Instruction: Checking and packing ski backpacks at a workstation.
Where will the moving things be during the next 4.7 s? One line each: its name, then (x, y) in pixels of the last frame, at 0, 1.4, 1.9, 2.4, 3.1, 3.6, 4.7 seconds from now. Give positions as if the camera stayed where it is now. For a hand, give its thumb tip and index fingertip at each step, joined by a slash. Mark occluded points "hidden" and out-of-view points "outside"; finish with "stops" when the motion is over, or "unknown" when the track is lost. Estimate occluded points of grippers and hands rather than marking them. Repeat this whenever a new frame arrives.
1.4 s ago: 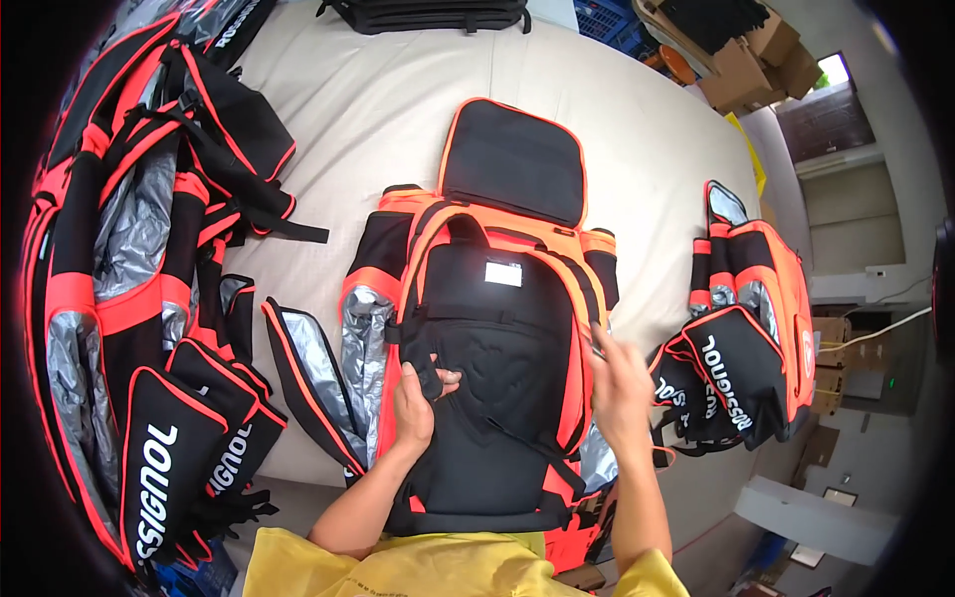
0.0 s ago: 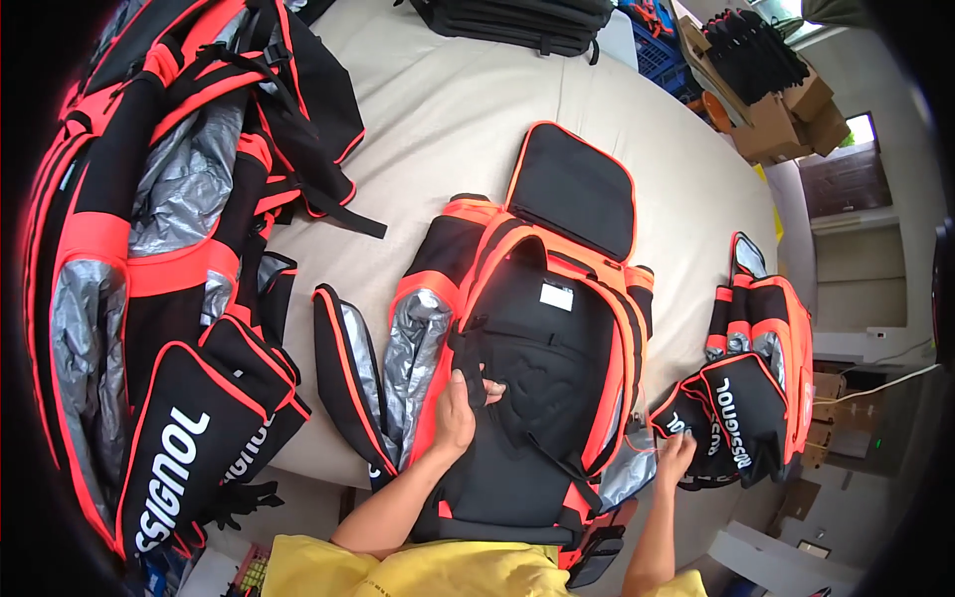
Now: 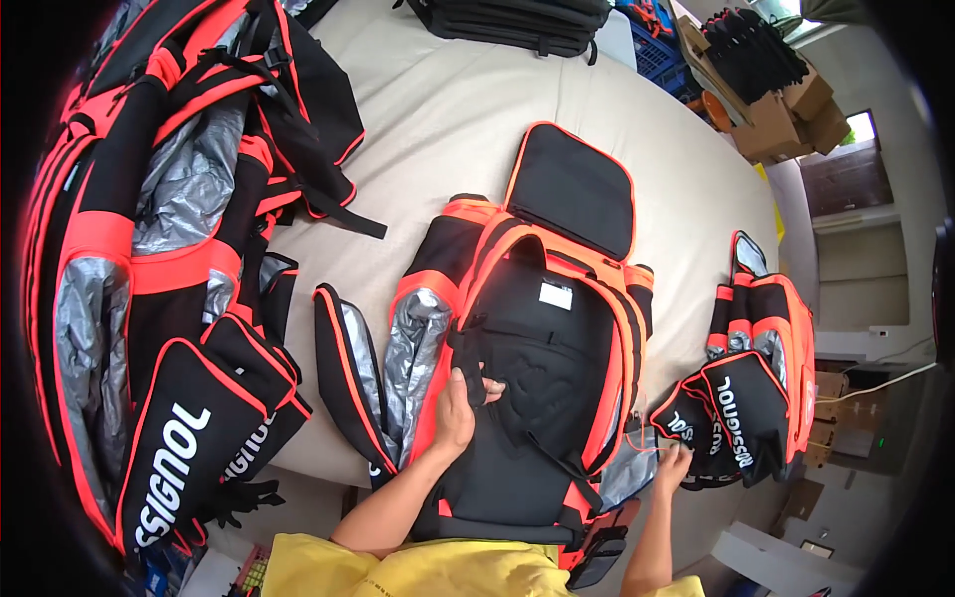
orange and black ski backpack: (530, 366) (514, 385) stops
small metal thread snips: (675, 446) (645, 450) hidden hidden (641, 449) hidden (523, 433)
left hand: (451, 370)/(480, 365) (397, 389)/(425, 391) (401, 390)/(433, 395) (403, 391)/(433, 396) (402, 387)/(425, 389) (410, 389)/(434, 389) (412, 392)/(436, 392)
right hand: (678, 444)/(675, 445) (641, 450)/(647, 435) (605, 453)/(585, 462) (599, 446)/(573, 462) (634, 453)/(644, 447) (591, 479)/(591, 460) (528, 442)/(533, 431)

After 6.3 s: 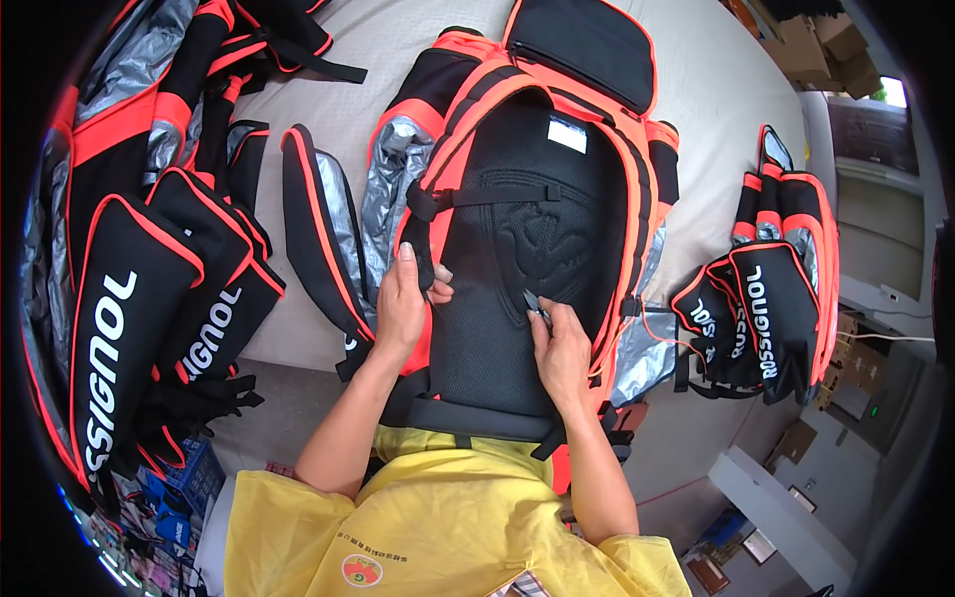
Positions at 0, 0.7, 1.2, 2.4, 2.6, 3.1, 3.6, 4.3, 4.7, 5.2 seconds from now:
orange and black ski backpack: (527, 246) (516, 236) (508, 230) (529, 262) (517, 249) (531, 264) (524, 265) (507, 240) (456, 228) (480, 250)
small metal thread snips: (536, 304) (539, 304) (524, 301) hidden hidden (661, 351) (664, 367) (663, 355) (663, 350) (674, 357)
right hand: (537, 313)/(547, 300) (539, 315)/(548, 302) (529, 310)/(540, 294) (747, 378)/(756, 385) (657, 334)/(657, 326) (652, 336)/(669, 325) (579, 365)/(584, 348) (596, 321)/(612, 314) (655, 353)/(665, 347) (612, 346)/(614, 327)

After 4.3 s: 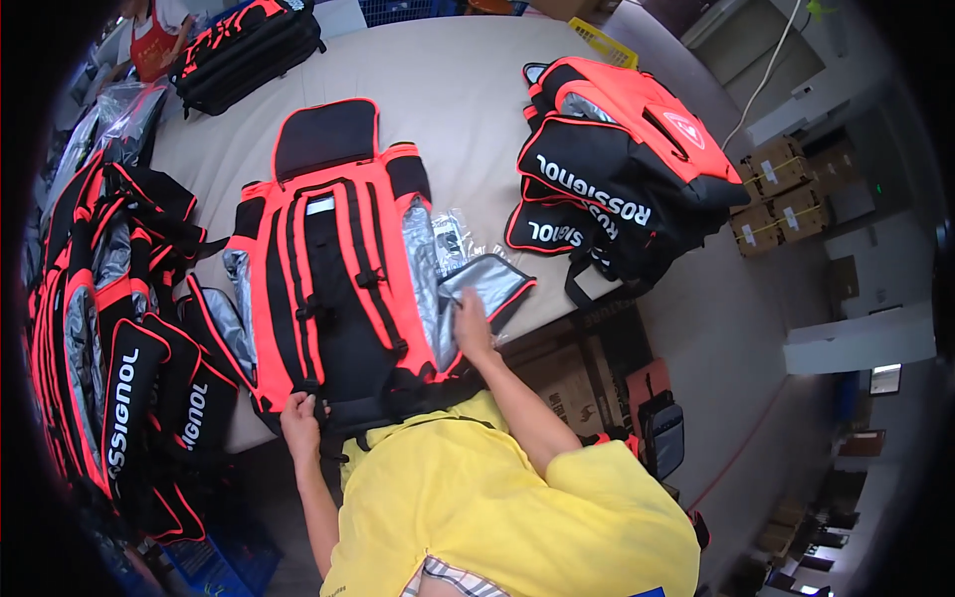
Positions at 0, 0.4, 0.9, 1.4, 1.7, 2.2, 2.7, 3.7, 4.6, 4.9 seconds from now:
orange and black ski backpack: (336, 291) (314, 308) (327, 309) (302, 301) (298, 301) (305, 303) (314, 307) (317, 310) (296, 300) (291, 305)
left hand: (311, 396)/(312, 396) (300, 412)/(301, 410) (312, 411)/(311, 404) (311, 364)/(316, 363) (310, 368)/(307, 333) (324, 367)/(332, 350) (336, 370)/(341, 361) (338, 359)/(346, 361) (289, 232)/(284, 243) (288, 232)/(288, 237)
right hand: (456, 304)/(466, 290) (549, 294)/(557, 283) (452, 307)/(452, 294) (352, 333)/(354, 326) (342, 341)/(344, 334) (349, 354)/(351, 341) (354, 363)/(355, 349) (356, 368)/(357, 354) (360, 440)/(355, 420) (357, 436)/(356, 417)

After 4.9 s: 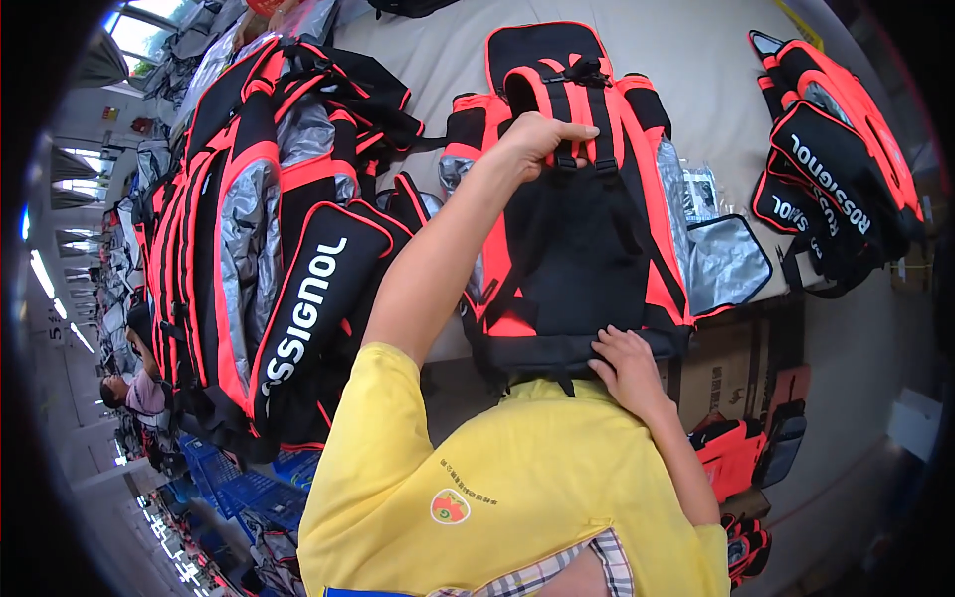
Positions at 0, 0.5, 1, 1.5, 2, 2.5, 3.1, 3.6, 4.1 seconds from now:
orange and black ski backpack: (575, 209) (574, 210) (567, 215) (578, 220) (583, 203) (592, 218) (580, 204) (580, 209) (616, 217)
left hand: (595, 131)/(588, 135) (593, 136)/(584, 142) (580, 152)/(570, 157) (532, 220)/(513, 188) (666, 331)/(655, 297) (434, 320)/(435, 307) (553, 338)/(530, 321) (646, 317)/(662, 297) (648, 309)/(658, 291)
right hand: (595, 365)/(598, 345) (553, 266)/(555, 259) (616, 331)/(602, 322) (672, 336)/(681, 303) (662, 336)/(645, 327) (711, 304)/(697, 293) (678, 351)/(690, 318) (647, 360)/(658, 331) (740, 343)/(760, 346)

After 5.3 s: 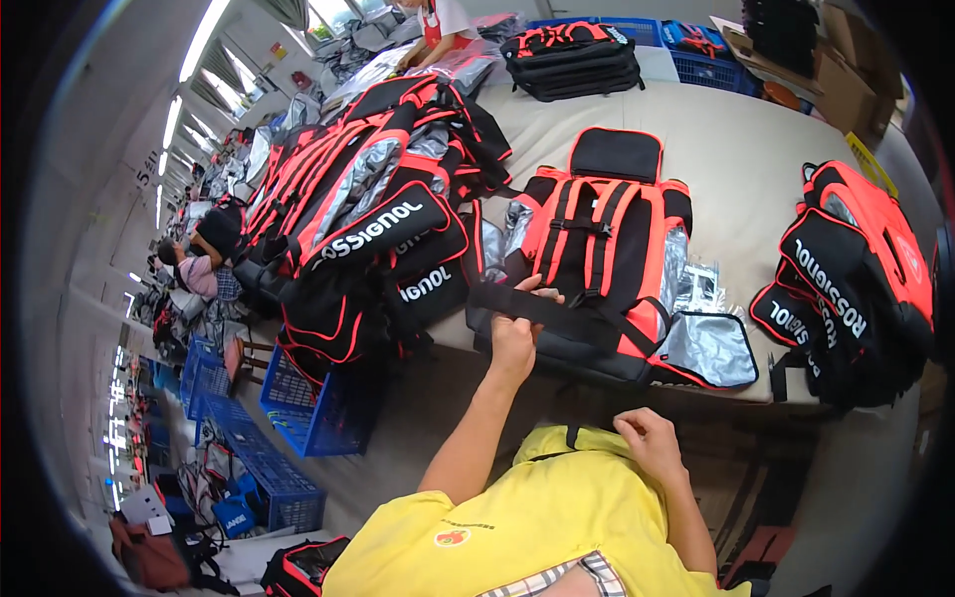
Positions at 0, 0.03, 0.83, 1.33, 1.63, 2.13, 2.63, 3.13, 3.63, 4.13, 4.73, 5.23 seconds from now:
orange and black ski backpack: (594, 254) (593, 253) (586, 264) (589, 268) (595, 246) (600, 256) (629, 250) (618, 258) (610, 259) (603, 256) (610, 256) (648, 245)
left hand: (539, 303)/(539, 277) (539, 305)/(538, 280) (549, 352)/(566, 314) (517, 302)/(495, 253) (647, 328)/(664, 304) (633, 340)/(622, 339) (690, 319)/(685, 315) (664, 317)/(648, 291) (648, 310)/(639, 308) (610, 280)/(619, 276) (611, 267)/(619, 267) (691, 385)/(683, 346)
right hand: (621, 424)/(623, 416) (620, 427)/(618, 423) (539, 448)/(567, 364) (606, 418)/(609, 412) (663, 412)/(683, 412) (690, 355)/(709, 343) (734, 401)/(753, 404) (731, 403)/(745, 406) (736, 402)/(749, 403) (736, 408)/(750, 406) (752, 403)/(749, 397) (765, 307)/(765, 298)

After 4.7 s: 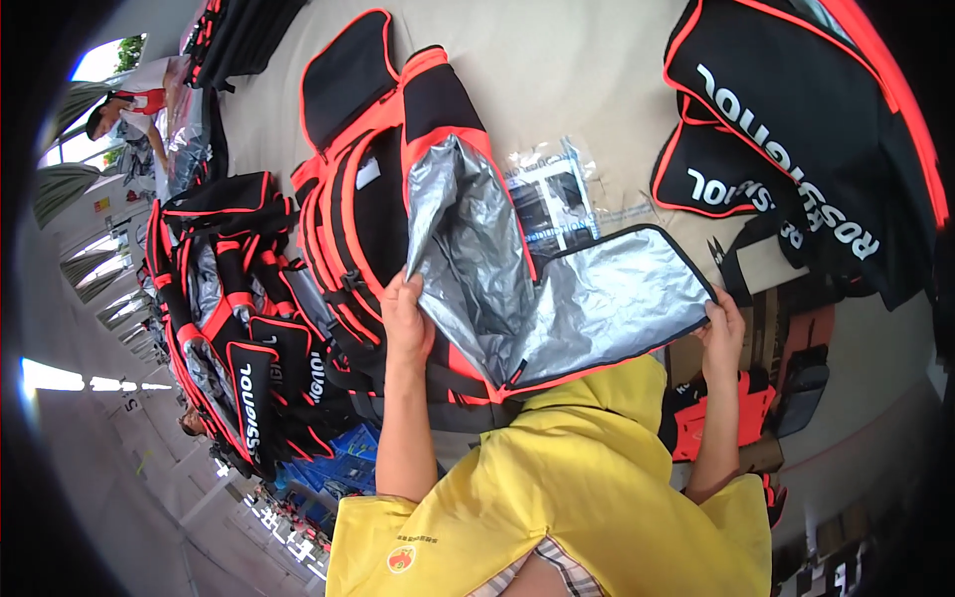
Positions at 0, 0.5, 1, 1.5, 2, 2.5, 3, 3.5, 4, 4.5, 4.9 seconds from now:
orange and black ski backpack: (410, 254) (423, 256) (420, 253) (402, 254) (394, 267) (400, 269) (365, 262) (354, 299) (358, 306) (362, 283) (368, 273)
left hand: (417, 276)/(427, 265) (581, 394)/(558, 332) (556, 392)/(575, 364) (410, 334)/(434, 317) (401, 321)/(425, 304) (420, 394)/(393, 358) (441, 381)/(423, 365) (383, 336)/(367, 312) (441, 395)/(422, 391) (474, 384)/(453, 368) (464, 358)/(452, 344)
right hand: (709, 302)/(704, 287) (670, 244)/(669, 210) (730, 300)/(731, 283) (625, 270)/(621, 240) (569, 318)/(572, 290) (532, 338)/(524, 319) (528, 341)/(530, 324) (485, 363)/(484, 352) (496, 351)/(483, 323) (527, 331)/(524, 323) (522, 329)/(520, 322)

